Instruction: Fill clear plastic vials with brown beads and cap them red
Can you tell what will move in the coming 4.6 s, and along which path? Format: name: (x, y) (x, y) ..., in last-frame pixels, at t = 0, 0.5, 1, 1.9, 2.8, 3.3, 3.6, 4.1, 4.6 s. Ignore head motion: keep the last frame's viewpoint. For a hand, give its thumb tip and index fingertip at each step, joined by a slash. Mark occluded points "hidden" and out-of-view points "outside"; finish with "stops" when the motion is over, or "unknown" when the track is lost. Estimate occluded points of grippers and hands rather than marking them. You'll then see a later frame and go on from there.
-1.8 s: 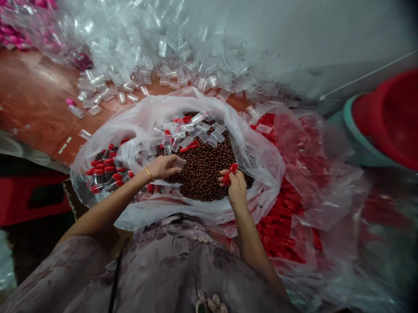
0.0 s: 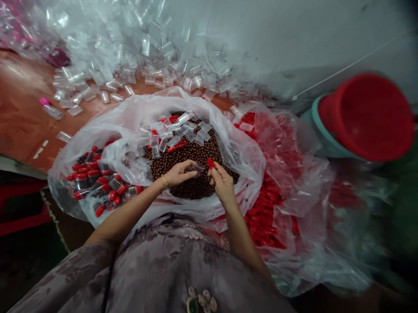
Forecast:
clear plastic vial: (195, 170) (199, 174) (200, 173) (200, 181) (200, 196) (136, 196) (104, 191) hidden hidden
red plastic cap: (211, 163) (217, 171) (210, 168) (207, 181) (206, 196) (143, 192) (109, 185) hidden hidden
red plastic cap: hidden hidden hidden hidden hidden hidden (172, 151) (207, 166) (212, 166)
left hand: (199, 174)/(199, 170) (205, 181)/(201, 178) (209, 180)/(209, 173) (207, 191)/(206, 187) (201, 204)/(200, 199) (144, 199)/(143, 198) (110, 190)/(108, 182) (168, 149)/(172, 150) (182, 171)/(174, 170)
right hand: (213, 168)/(209, 165) (222, 164)/(219, 166) (212, 173)/(214, 169) (211, 188)/(206, 171) (217, 171)/(201, 163) (177, 158)/(175, 152) (177, 151)/(177, 151) (204, 170)/(203, 168) (210, 171)/(209, 169)

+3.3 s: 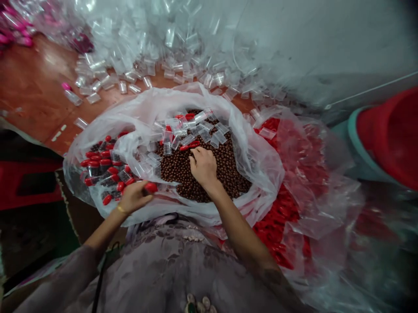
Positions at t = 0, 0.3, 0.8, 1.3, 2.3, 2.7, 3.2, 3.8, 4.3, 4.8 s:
clear plastic vial: (144, 190) (113, 180) hidden hidden hidden hidden hidden hidden hidden hidden
red plastic cap: (151, 187) (118, 175) hidden hidden hidden hidden hidden hidden hidden hidden
clear plastic vial: hidden hidden hidden (188, 167) (206, 167) (208, 173) (211, 180) (214, 179) (216, 184) (217, 190)
red plastic cap: hidden (184, 149) (220, 169) (226, 170) (226, 167) (227, 170) (228, 169) (225, 180) (225, 181) (227, 191)
red plastic cap: hidden hidden hidden hidden hidden hidden (229, 185) (243, 183) (240, 195) (242, 207)
left hand: (151, 194)/(150, 193) (119, 180)/(118, 171) (181, 147)/(185, 148) (192, 171)/(184, 168) (209, 174)/(209, 166) (213, 179)/(210, 176) (214, 186)/(214, 178) (223, 187)/(222, 180) (226, 191)/(220, 188) (233, 207)/(222, 197)
right hand: (190, 157)/(189, 150) (190, 150)/(190, 149) (216, 173)/(216, 171) (223, 175)/(222, 173) (230, 173)/(223, 174) (231, 176)/(225, 178) (232, 178)/(227, 173) (232, 182)/(234, 181) (228, 189)/(231, 188) (231, 203)/(233, 201)

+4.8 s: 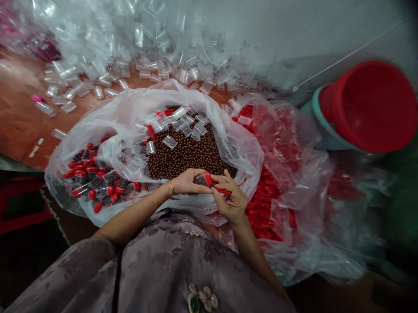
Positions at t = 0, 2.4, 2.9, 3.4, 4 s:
plastic bag of red caps: (278, 176) (279, 190) (280, 186) (280, 181) (280, 181)
handful of red caps: hidden hidden hidden (249, 154) (233, 161)
left hand: (214, 192)/(205, 186) (256, 172)/(260, 155) (253, 170)/(257, 157) unknown
right hand: (214, 190)/(214, 187) (273, 183)/(291, 182) unknown

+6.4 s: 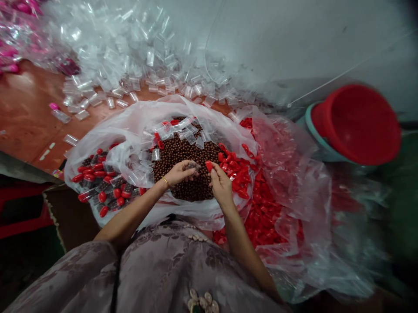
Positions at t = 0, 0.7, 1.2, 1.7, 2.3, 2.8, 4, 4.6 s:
clear plastic vial: (194, 168) (201, 178) (201, 192) (197, 195) (133, 195) hidden hidden hidden
red plastic cap: (209, 166) (208, 179) (207, 192) (203, 195) (140, 191) hidden hidden hidden
clear plastic vial: hidden hidden hidden hidden (156, 155) (155, 155) (200, 170) (200, 183)
red plastic cap: hidden hidden hidden hidden (221, 158) (215, 160) (208, 162) (207, 177)
left hand: (199, 172)/(200, 169) (208, 183)/(205, 182) (206, 198)/(203, 196) (200, 200)/(198, 196) (146, 194)/(142, 197) (151, 158)/(157, 156) (203, 175)/(202, 171) (211, 189)/(206, 186)
right hand: (212, 171)/(208, 162) (209, 186)/(205, 172) (218, 170)/(203, 159) (206, 169)/(191, 164) (210, 157)/(215, 153) (214, 161)/(215, 159) (210, 168)/(207, 159) (213, 182)/(205, 172)

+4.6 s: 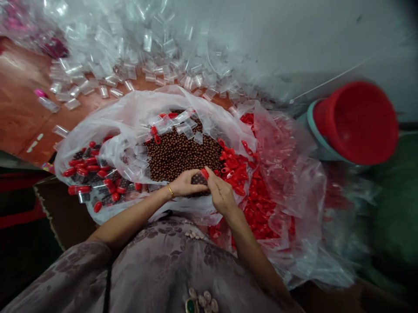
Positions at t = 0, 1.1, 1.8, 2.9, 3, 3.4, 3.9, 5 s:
clear plastic vial: (198, 179) (98, 184) hidden hidden hidden hidden hidden hidden
red plastic cap: (204, 174) (103, 189) hidden hidden hidden hidden hidden hidden
clear plastic vial: hidden hidden (148, 146) (195, 168) (197, 171) (195, 179) (197, 184) (97, 185)
red plastic cap: hidden (218, 173) (211, 172) (214, 167) (210, 167) (204, 176) (204, 181) (103, 182)
left hand: (208, 186)/(203, 182) (109, 185)/(103, 180) (146, 151)/(146, 147) (197, 174)/(198, 169) (199, 177)/(200, 172) (202, 185)/(200, 183) (208, 192)/(205, 188) (108, 182)/(102, 176)
right hand: (211, 179)/(203, 168) (217, 174)/(218, 173) (207, 171)/(206, 175) (216, 172)/(213, 167) (213, 172)/(210, 167) (206, 180)/(202, 174) (209, 180)/(202, 179) (226, 168)/(236, 170)

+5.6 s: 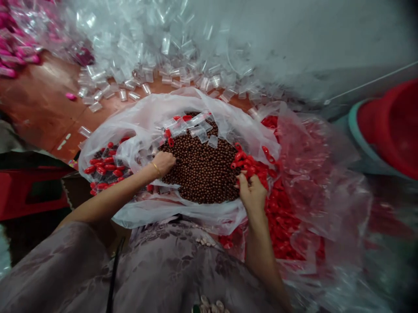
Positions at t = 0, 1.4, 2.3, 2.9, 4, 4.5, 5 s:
clear plastic vial: hidden (209, 180) (209, 182) (212, 192) (109, 190) hidden hidden
red plastic cap: (246, 176) (218, 172) (219, 182) (218, 192) (114, 186) hidden hidden
red plastic cap: hidden (234, 178) (235, 196) (230, 196) (242, 186) (234, 180) (225, 178)
clear plastic vial: hidden hidden hidden hidden hidden (154, 150) (183, 162)
left hand: (172, 162)/(171, 163) (213, 184)/(212, 185) (222, 195)/(219, 188) (218, 202)/(215, 199) (118, 190)/(115, 184) (153, 153)/(156, 149) (183, 163)/(182, 160)
right hand: (241, 176)/(240, 172) (224, 174)/(224, 171) (223, 192)/(223, 189) (240, 185)/(223, 182) (242, 188)/(245, 185) (229, 181)/(227, 182) (220, 179)/(219, 181)

